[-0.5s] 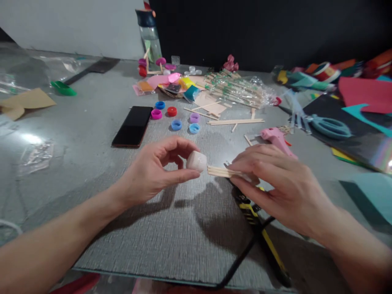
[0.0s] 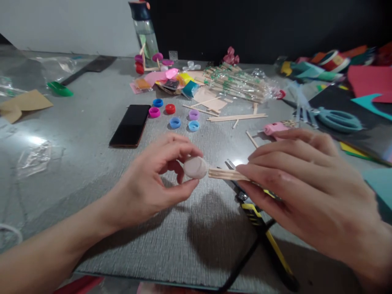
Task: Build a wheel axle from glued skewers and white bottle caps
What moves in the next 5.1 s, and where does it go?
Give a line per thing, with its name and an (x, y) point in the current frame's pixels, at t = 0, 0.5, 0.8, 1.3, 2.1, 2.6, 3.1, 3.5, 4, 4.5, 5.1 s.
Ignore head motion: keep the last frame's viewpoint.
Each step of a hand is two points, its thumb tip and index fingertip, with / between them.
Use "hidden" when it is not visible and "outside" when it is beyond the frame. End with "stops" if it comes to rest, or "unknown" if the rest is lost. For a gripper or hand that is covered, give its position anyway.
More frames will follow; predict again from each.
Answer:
white bottle cap: (196, 168) (196, 173) (197, 174) (197, 173) (198, 174) (197, 176) (191, 183) (189, 185) (189, 186) (189, 186) hidden
glued skewer bundle with white cap on one end: (232, 175) (230, 177) (230, 177) (230, 176) (228, 176) (222, 179) (216, 186) (213, 189) (213, 190) (213, 190) (222, 189)
left hand: (200, 178)/(205, 159) (205, 181)/(204, 167) (204, 183)/(202, 170) (204, 182)/(204, 168) (203, 179)/(204, 171) (204, 180)/(197, 178) (194, 198)/(191, 185) (194, 191)/(188, 188) (194, 192)/(186, 190) (194, 192)/(186, 190) (216, 203)/(215, 190)
right hand: (244, 179)/(239, 178) (245, 181)/(236, 182) (241, 181)/(236, 184) (240, 182)/(236, 183) (236, 180)/(234, 178) (228, 179)/(229, 183) (222, 185)/(225, 191) (219, 189)/(222, 197) (218, 193)/(221, 199) (217, 192)/(221, 198) (237, 197)/(236, 195)

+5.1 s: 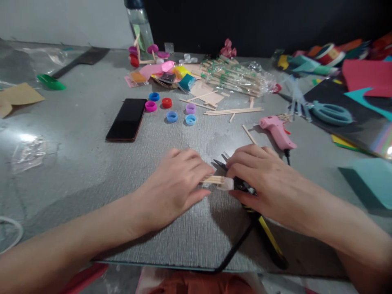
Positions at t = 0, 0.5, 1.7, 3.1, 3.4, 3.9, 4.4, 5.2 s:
white bottle cap: hidden hidden (174, 178) (176, 187) (178, 184) stops
glued skewer bundle with white cap on one end: (217, 180) (217, 181) (205, 179) (202, 185) (198, 185) (200, 184) stops
left hand: (212, 193)/(211, 181) (209, 185)/(205, 185) (176, 192)/(176, 165) (176, 198)/(170, 193) (180, 194)/(170, 190) (182, 189)/(169, 190) (188, 188)/(177, 192) (178, 196)/(174, 183)
right hand: (232, 187)/(231, 185) (230, 182)/(228, 180) (220, 182)/(219, 179) (207, 195)/(205, 175) (200, 186)/(197, 185) (204, 186)/(203, 188) (204, 187)/(204, 191) (204, 190)/(203, 182)

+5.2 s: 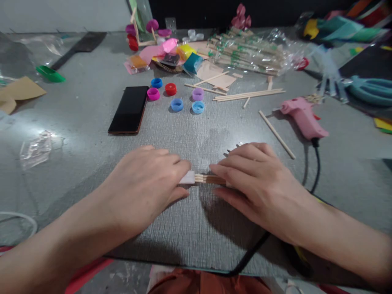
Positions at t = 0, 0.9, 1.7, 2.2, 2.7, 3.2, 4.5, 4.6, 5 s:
white bottle cap: (188, 178) hidden hidden hidden hidden hidden (182, 174) stops
glued skewer bundle with white cap on one end: (213, 180) (224, 172) (224, 171) (225, 168) (225, 173) (222, 175) (214, 178) stops
left hand: (187, 191)/(182, 178) (216, 174)/(210, 179) (215, 172)/(213, 176) (214, 168)/(215, 170) (215, 173)/(215, 177) (207, 179)/(213, 184) (187, 183)/(174, 183) (187, 184)/(173, 183) (184, 187)/(176, 179)
right hand: (216, 186)/(214, 177) (245, 173)/(238, 173) (241, 174)/(236, 170) (242, 173)/(240, 167) (242, 175)/(237, 176) (238, 180)/(232, 183) (230, 182)/(233, 184) (231, 182)/(234, 184) (231, 183)/(229, 170)

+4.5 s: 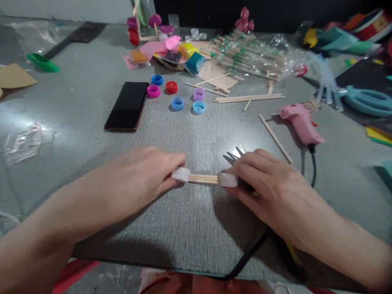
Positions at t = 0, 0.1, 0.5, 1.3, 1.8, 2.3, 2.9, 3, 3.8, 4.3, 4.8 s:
white bottle cap: (181, 175) (181, 175) (180, 174) (182, 173) (190, 173) (193, 175) (193, 178) (193, 178) (194, 178) (195, 179) (198, 180)
glued skewer bundle with white cap on one end: (213, 180) (213, 179) (213, 179) (213, 174) (213, 179) (214, 182) (213, 183) (213, 183) (211, 182) (211, 181) (226, 183)
left hand: (186, 185)/(172, 184) (186, 185)/(171, 184) (182, 188)/(174, 180) (188, 181)/(180, 179) (197, 179)/(195, 175) (201, 181)/(194, 179) (200, 181)/(188, 183) (199, 181)/(188, 184) (194, 182)/(187, 186) (194, 179)/(188, 186) (209, 188)/(209, 170)
right hand: (229, 184)/(232, 186) (230, 184)/(233, 186) (229, 185)/(228, 172) (222, 190)/(219, 166) (216, 179)/(216, 182) (219, 182)/(222, 188) (220, 182)/(223, 192) (219, 182)/(222, 192) (220, 181)/(223, 192) (218, 182)/(221, 193) (244, 199)/(250, 181)

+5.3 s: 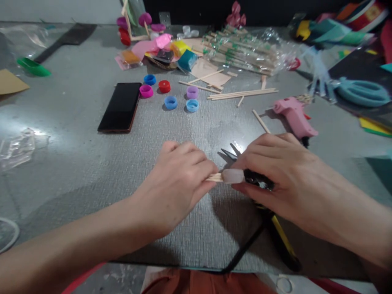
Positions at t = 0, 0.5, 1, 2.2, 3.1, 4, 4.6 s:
white bottle cap: hidden hidden hidden (175, 182) (191, 174) (175, 123) (171, 124)
glued skewer bundle with white cap on one end: (220, 177) (215, 179) (213, 179) (205, 182) (224, 180) (215, 189) (216, 210)
pink hot glue gun: (295, 117) (295, 117) (295, 117) (295, 117) (295, 117) (295, 117) (289, 110)
left hand: (217, 182)/(213, 180) (212, 180)/(205, 183) (213, 179)/(205, 183) (177, 192)/(169, 191) (197, 184)/(194, 177) (183, 132)/(179, 125) (177, 147)/(176, 116)
right hand: (234, 178)/(243, 184) (230, 180)/(231, 181) (234, 184)/(234, 185) (229, 185)/(231, 185) (216, 181)/(220, 185) (210, 191)/(212, 192) (287, 115)/(295, 127)

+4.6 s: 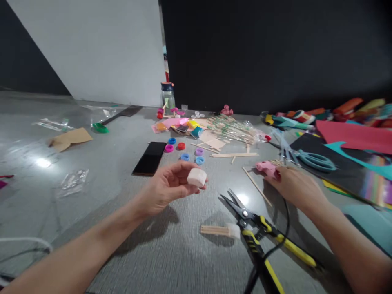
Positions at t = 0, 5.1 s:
white bottle cap: (197, 177) (204, 191)
pink hot glue gun: (269, 170) (282, 187)
left hand: (200, 190)/(199, 173) (205, 196)/(203, 190)
right hand: (269, 174)/(277, 182) (270, 192)/(266, 190)

